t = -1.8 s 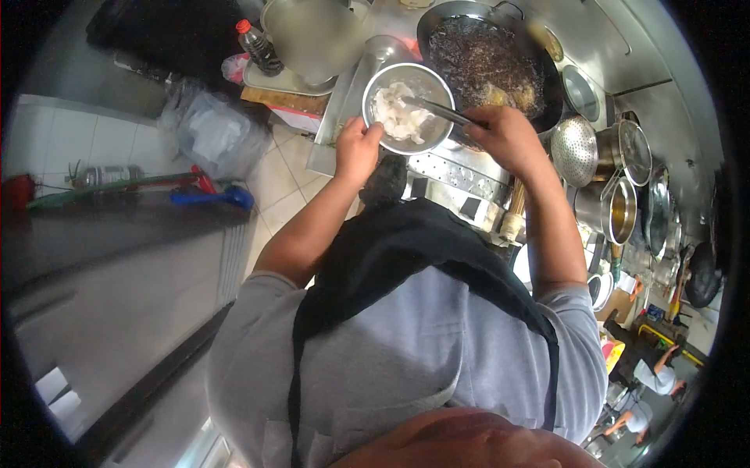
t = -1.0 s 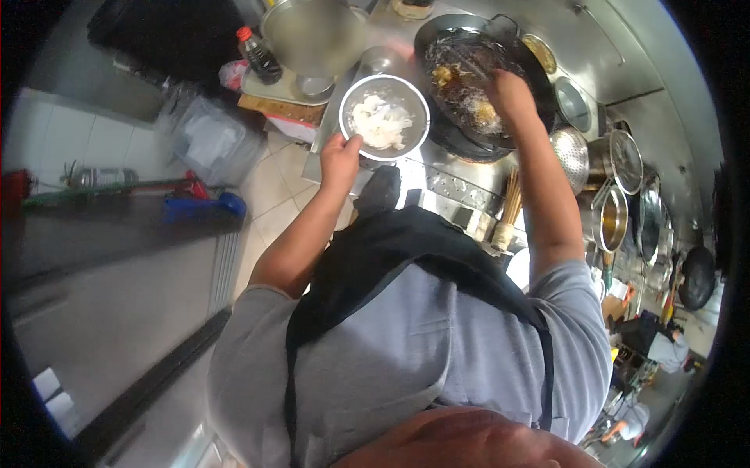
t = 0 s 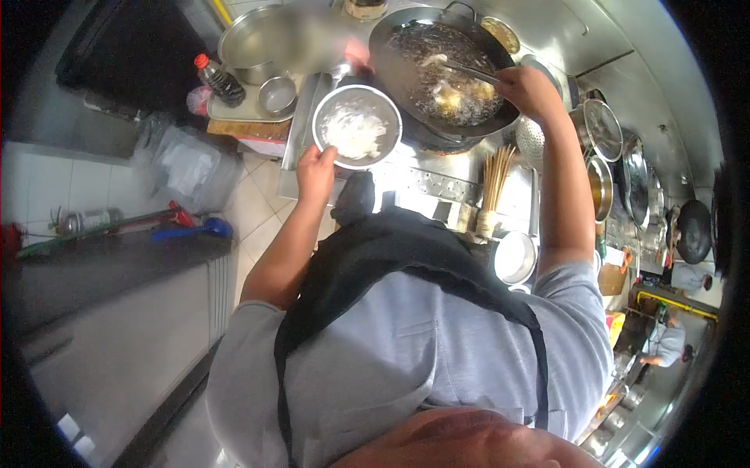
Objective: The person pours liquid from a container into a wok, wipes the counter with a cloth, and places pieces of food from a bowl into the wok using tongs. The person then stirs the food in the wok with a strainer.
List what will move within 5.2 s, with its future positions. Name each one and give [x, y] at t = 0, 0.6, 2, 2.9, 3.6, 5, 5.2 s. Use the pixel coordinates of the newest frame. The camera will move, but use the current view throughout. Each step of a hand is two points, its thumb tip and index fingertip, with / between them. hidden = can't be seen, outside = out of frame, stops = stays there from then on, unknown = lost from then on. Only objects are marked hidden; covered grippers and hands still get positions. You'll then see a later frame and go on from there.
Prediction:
steel mixing bowl: [356, 126] [359, 126] [340, 132] [371, 135] [357, 125] [365, 107] [362, 107]
metal tongs: [471, 73] [457, 97] [475, 44] [387, 136] [441, 33] [411, 94] [419, 78]
battered food piece: hidden hidden hidden hidden hidden [368, 87] [375, 70]
left hand: [333, 142]/[337, 142] [333, 147]/[330, 153] [321, 151]/[324, 151] [339, 150]/[336, 150] [331, 144]/[332, 150] [337, 124]/[338, 123] [336, 125]/[339, 124]
right hand: [501, 84]/[501, 76] [472, 107]/[469, 88] [495, 38]/[501, 36] [422, 141]/[413, 126] [463, 43]/[468, 38] [441, 107]/[440, 95] [451, 93]/[450, 85]

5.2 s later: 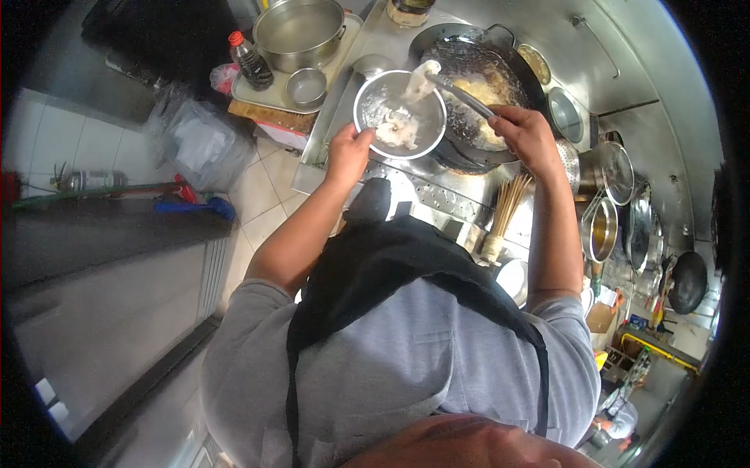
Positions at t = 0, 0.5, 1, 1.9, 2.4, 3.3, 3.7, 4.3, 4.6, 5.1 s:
steel mixing bowl: [400, 115] [385, 125] [396, 119] [379, 122] [397, 126] [399, 130] [419, 139] [402, 131] [386, 128] [380, 129]
metal tongs: [464, 97] [487, 59] [430, 135] [470, 63] [431, 142] [549, 122] [451, 162] [479, 138] [494, 104] [467, 105]
battered food piece: [421, 81] [460, 62] hidden hidden hidden hidden hidden hidden hidden hidden
left hand: [371, 127]/[373, 127] [357, 138]/[359, 140] [365, 134]/[364, 133] [352, 139]/[354, 140] [368, 141]/[363, 143] [371, 145]/[368, 146] [385, 148]/[384, 141] [372, 142]/[366, 145] [358, 143]/[356, 147] [352, 146]/[350, 149]
right hand: [493, 118]/[491, 109] [496, 68]/[501, 69] [465, 149]/[462, 135] [484, 76]/[491, 69] [455, 158]/[456, 148] [558, 141]/[562, 136] [481, 178]/[480, 164] [518, 158]/[512, 142] [521, 111]/[519, 108] [493, 118]/[493, 98]

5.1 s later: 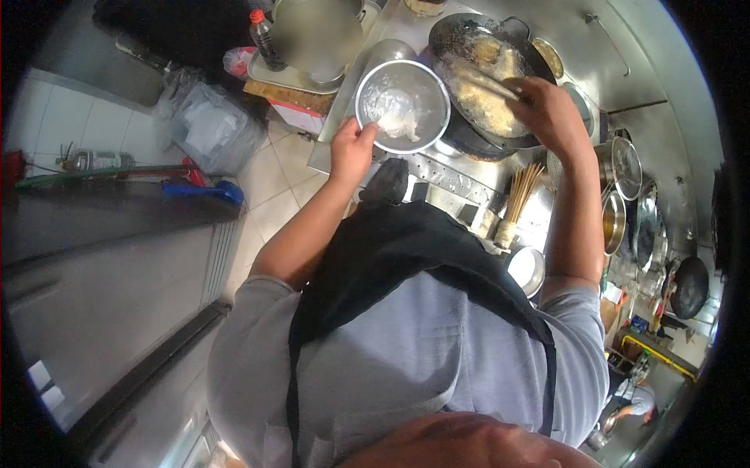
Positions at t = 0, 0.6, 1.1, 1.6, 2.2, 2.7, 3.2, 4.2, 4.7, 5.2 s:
steel mixing bowl: [402, 106] [418, 109] [412, 111] [431, 109] [419, 107] [394, 113] [294, 141] [480, 233] [397, 436] [381, 427]
metal tongs: [490, 84] [493, 120] [546, 114] [448, 138] [476, 135] [538, 112] [410, 97] hidden hidden hidden
left hand: [374, 121]/[371, 125] [393, 121]/[385, 126] [390, 123]/[386, 125] [404, 121]/[396, 120] [395, 121]/[390, 120] [371, 131]/[370, 135] [279, 168]/[282, 164] [386, 233]/[397, 231] [427, 382]/[422, 374] [439, 410]/[433, 401]
right hand: [515, 97]/[514, 79] [523, 141]/[520, 124] [555, 130]/[562, 132] [468, 157]/[475, 152] [497, 156]/[499, 148] [549, 134]/[553, 136] [424, 112]/[426, 98] [466, 313]/[468, 305] [385, 440]/[388, 434] [350, 448]/[341, 452]

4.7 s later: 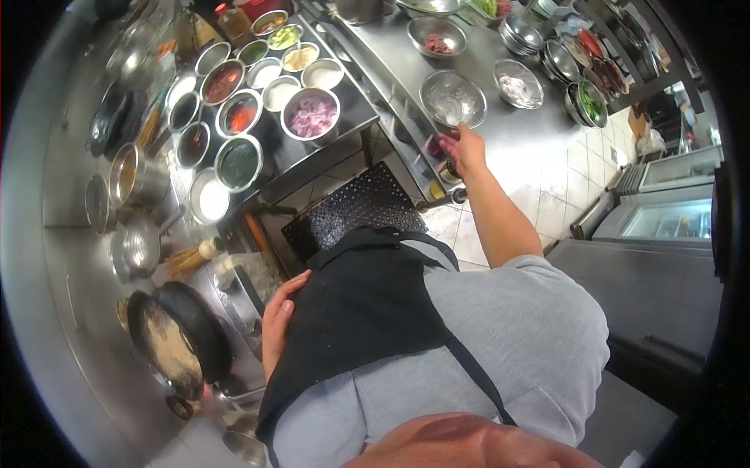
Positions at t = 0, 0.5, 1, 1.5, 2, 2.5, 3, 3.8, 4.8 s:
steel mixing bowl: [452, 99] [469, 103] hidden hidden hidden hidden hidden hidden hidden
steel bowl of floured meat: [517, 84] [522, 84] [270, 107] [228, 320] [210, 314] [211, 314] [231, 314] stops
left hand: [292, 300]/[307, 279] [313, 227]/[326, 216] [273, 263]/[279, 260] [300, 363]/[299, 353] [359, 358]/[361, 354] [349, 344]/[354, 342] [346, 353]/[351, 353] [330, 364]/[332, 357] [315, 373]/[310, 358]
right hand: [462, 122]/[453, 125] [518, 110]/[531, 114] [326, 85]/[318, 81] [242, 301]/[247, 296] [254, 283]/[256, 283] [216, 307]/[224, 306] [238, 297]/[245, 298] [289, 271]/[289, 263] [179, 273]/[179, 266]

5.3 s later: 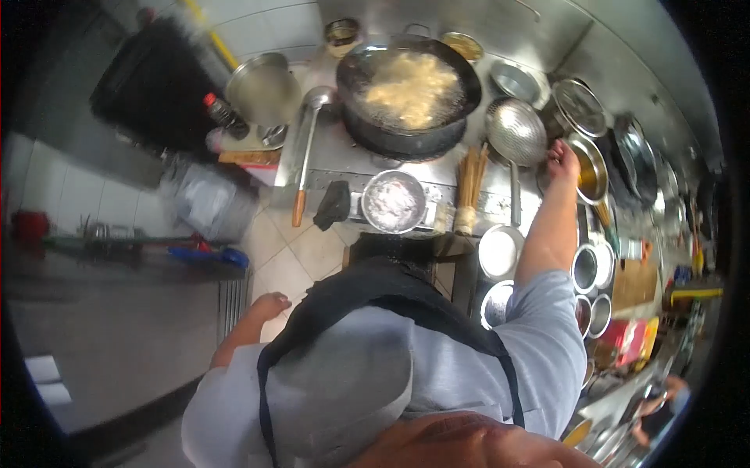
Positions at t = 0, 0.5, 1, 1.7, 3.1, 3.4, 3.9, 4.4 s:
wire mesh strainer: [579, 108] hidden hidden [415, 86] [395, 78] [401, 52] [415, 57] [403, 73]
left hand: [290, 300]/[286, 299] [285, 313]/[286, 314] [290, 345]/[292, 342] [289, 304]/[292, 299] [293, 285]/[294, 285] [290, 300]/[294, 294] stops
right hand: [561, 136]/[553, 136] outside outside [492, 143]/[487, 137] [468, 168]/[463, 142] [472, 158]/[469, 131] [492, 120]/[483, 104] [490, 141]/[483, 128]

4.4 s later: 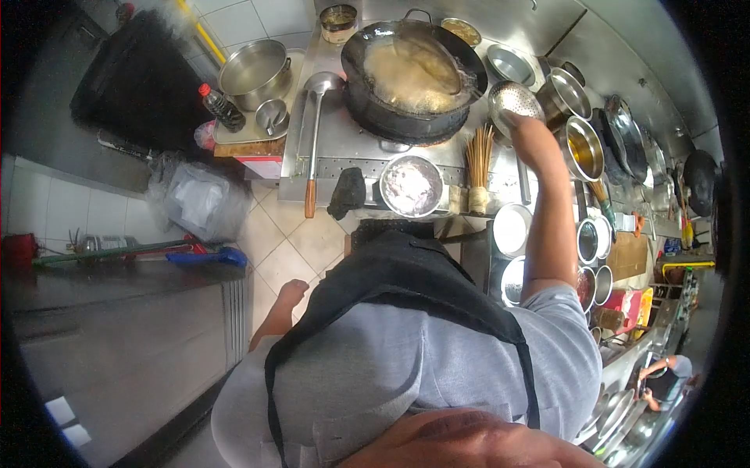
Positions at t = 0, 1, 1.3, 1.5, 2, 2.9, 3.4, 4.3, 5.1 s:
wire mesh strainer: [427, 58] [416, 71] [409, 23] [411, 52] [416, 60] [470, 29] [418, 56] [405, 44] [465, 31]
right hand: [513, 126]/[505, 113] [502, 144]/[492, 120] [481, 107]/[475, 89] [494, 104]/[479, 85] [532, 126]/[515, 106] [524, 110]/[521, 94] [486, 132]/[485, 118] [497, 131]/[487, 109] [518, 129]/[516, 107]

